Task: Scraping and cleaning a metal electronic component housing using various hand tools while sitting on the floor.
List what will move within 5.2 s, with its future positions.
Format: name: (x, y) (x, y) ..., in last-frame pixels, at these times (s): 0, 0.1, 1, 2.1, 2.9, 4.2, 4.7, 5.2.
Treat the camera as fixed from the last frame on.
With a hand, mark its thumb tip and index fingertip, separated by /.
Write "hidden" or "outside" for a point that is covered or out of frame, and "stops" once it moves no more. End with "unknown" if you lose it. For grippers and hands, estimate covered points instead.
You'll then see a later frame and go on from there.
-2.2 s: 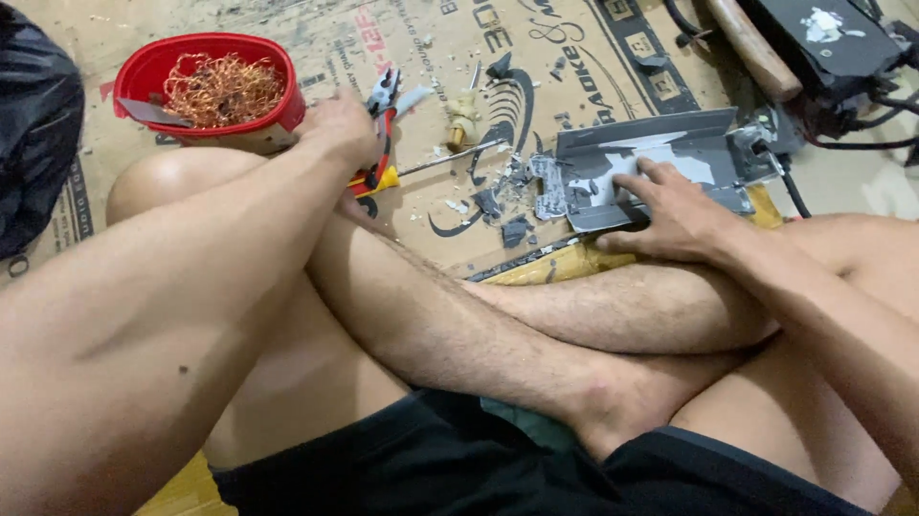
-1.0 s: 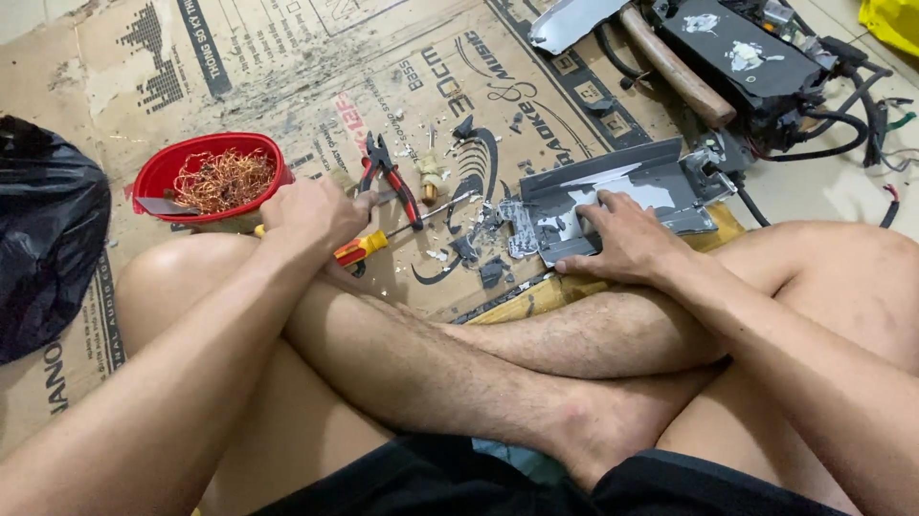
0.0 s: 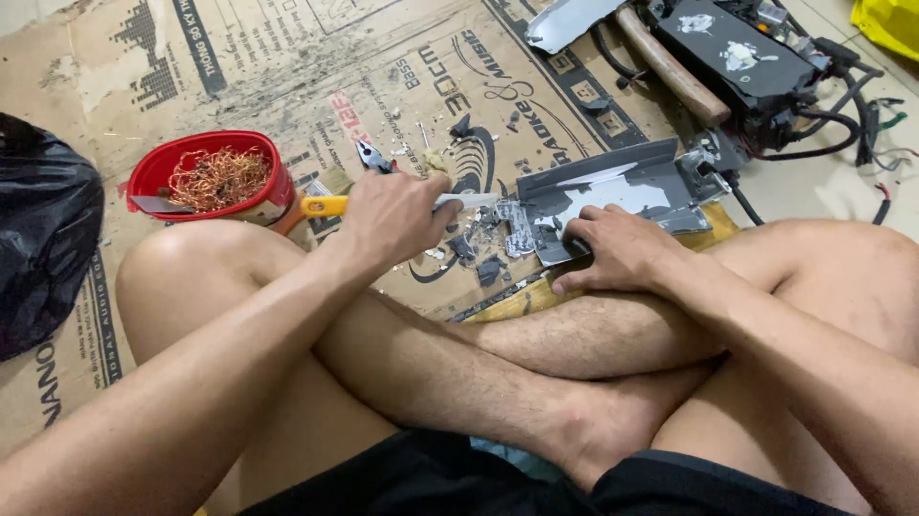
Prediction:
yellow-handled utility knife: (376, 205) (388, 210) (404, 203) (417, 204) (410, 212) (402, 192) (417, 175) (421, 186)
gray metal housing: (607, 202) (608, 201) (590, 210) (589, 210) stops
left hand: (446, 205)/(434, 199) (458, 212)/(454, 214) (471, 213)/(461, 221) (471, 217)/(463, 231) (471, 215)/(464, 229) (462, 207)/(450, 221) (465, 207)/(454, 210) (475, 202)/(469, 212)
right hand: (555, 286)/(569, 244) (564, 278)/(567, 244) (527, 273)/(560, 190) (525, 275)/(557, 191) (526, 268)/(557, 189) (527, 262)/(558, 188) stops

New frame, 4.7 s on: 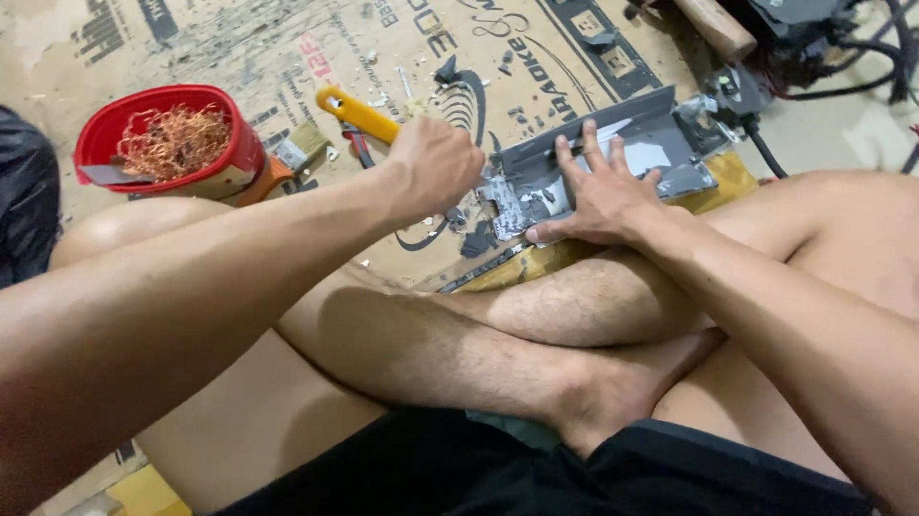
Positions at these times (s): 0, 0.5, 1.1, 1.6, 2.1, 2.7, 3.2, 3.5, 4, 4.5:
yellow-handled utility knife: (395, 133) (401, 146) (399, 155) (403, 166) (397, 177) (400, 174) (408, 170) (404, 168) (422, 163) (414, 178)
left hand: (453, 168)/(440, 172) (463, 161)/(458, 173) (459, 167)/(453, 178) (462, 174)/(455, 183) (465, 178)/(456, 184) (460, 176)/(453, 184) (469, 182)/(462, 190) (464, 174)/(455, 186) (483, 170)/(468, 184) (472, 191)/(465, 203)

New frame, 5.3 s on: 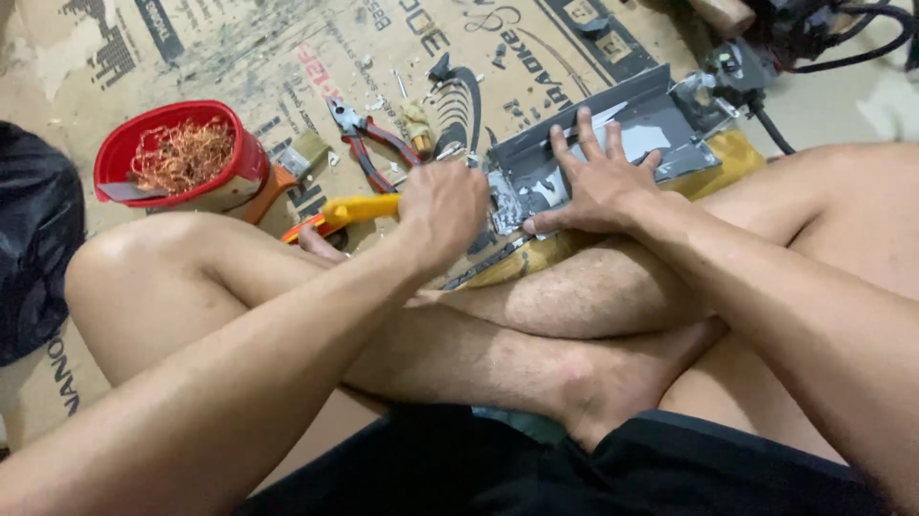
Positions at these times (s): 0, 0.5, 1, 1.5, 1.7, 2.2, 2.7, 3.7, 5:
yellow-handled utility knife: (399, 205) (407, 221) (405, 230) (426, 240) (417, 234) (427, 241) (423, 229) (386, 201) (382, 170)
left hand: (464, 192)/(460, 202) (472, 203)/(461, 207) (473, 192)/(469, 213) (487, 217)/(489, 225) (477, 204)/(477, 214) (485, 210)/(485, 221) (482, 206)/(481, 218) (455, 184)/(452, 198) (452, 174)/(443, 190)

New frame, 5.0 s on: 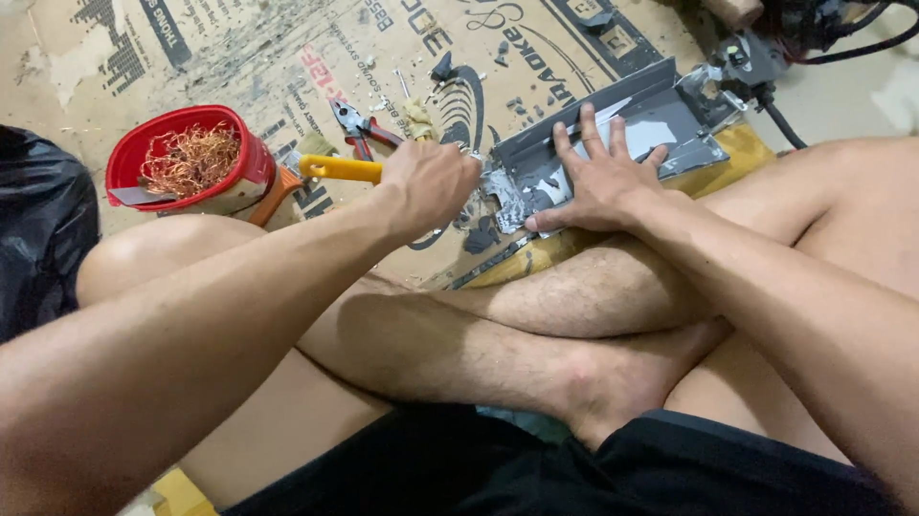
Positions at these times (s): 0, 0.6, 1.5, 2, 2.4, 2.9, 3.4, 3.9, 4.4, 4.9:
yellow-handled utility knife: (382, 172) (380, 166) (383, 168) (386, 174) (385, 169) (388, 170) (378, 193) (374, 186) (389, 177) (390, 179)

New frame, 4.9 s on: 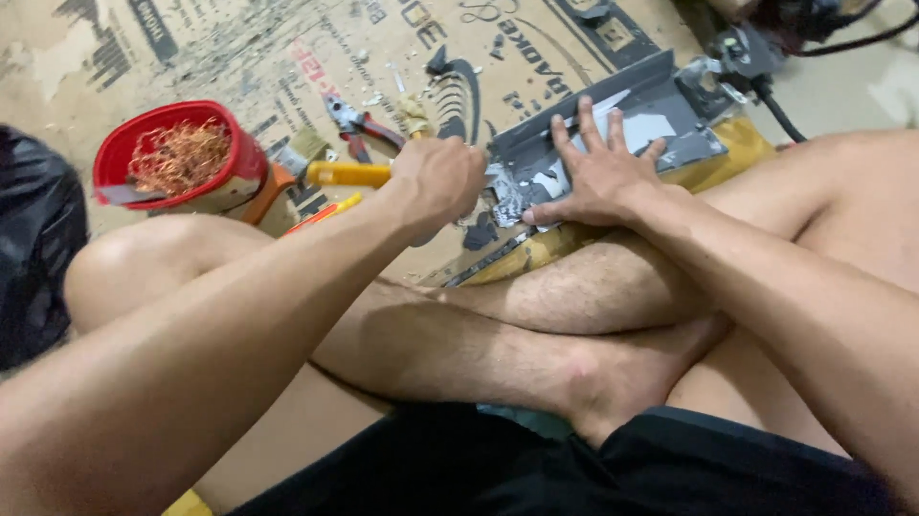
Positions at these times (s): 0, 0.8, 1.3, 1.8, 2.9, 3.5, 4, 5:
yellow-handled utility knife: (388, 176) (397, 184) (399, 173) (406, 163) (419, 150) (401, 178) (389, 135) (433, 189)
gray metal housing: (599, 136) (600, 137) (602, 139) (605, 137) (604, 139) (621, 127) (682, 158) (448, 161)
left hand: (459, 176)/(454, 191) (453, 172)/(451, 177) (462, 170)/(457, 180) (467, 158)/(461, 177) (480, 150)/(472, 167) (469, 179)/(464, 197) (477, 121)/(472, 119) (506, 158)/(497, 168)
right hand: (520, 215)/(554, 122) (519, 214)/(555, 122) (518, 213)/(555, 124) (518, 213)/(559, 121) (524, 216)/(557, 125) (537, 204)/(573, 116) (608, 132)/(627, 124) (575, 160)/(595, 129)

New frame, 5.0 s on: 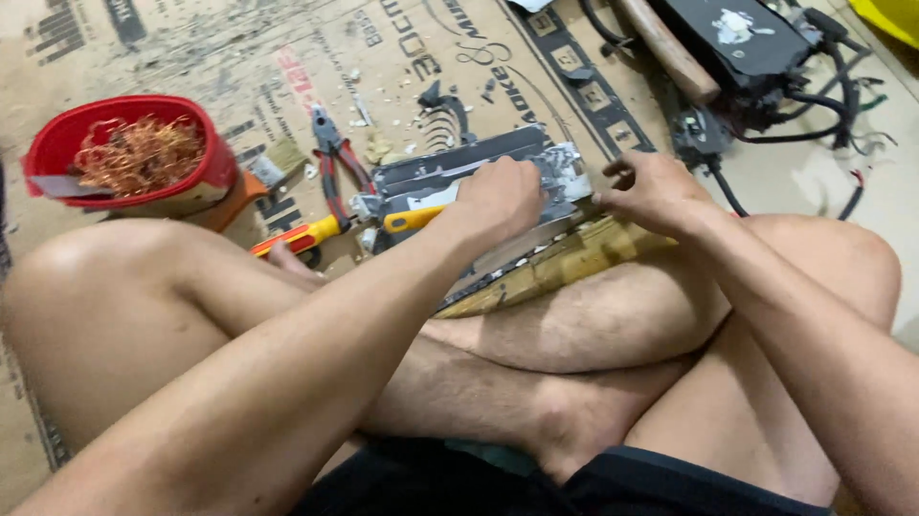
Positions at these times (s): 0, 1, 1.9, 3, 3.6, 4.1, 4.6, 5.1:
yellow-handled utility knife: (457, 212) (469, 185) (476, 239) (410, 255) (393, 234) (417, 252) (405, 262) (394, 253)
gray metal housing: (467, 186) (472, 188) (473, 207) (539, 128) (541, 144) (548, 155) (555, 141) (554, 132)
left hand: (536, 192)/(521, 200) (534, 188)/(523, 192) (543, 216)/(534, 225) (495, 227)/(486, 243) (454, 224)/(449, 230) (470, 247)/(468, 257) (471, 254)/(465, 260) (467, 237)/(459, 245)
right hand: (593, 202)/(607, 176) (584, 210)/(582, 179) (592, 203)/(603, 170) (525, 228)/(532, 238) (528, 218)/(569, 222) (532, 224)/(553, 244) (539, 213)/(545, 234) (536, 216)/(542, 238)

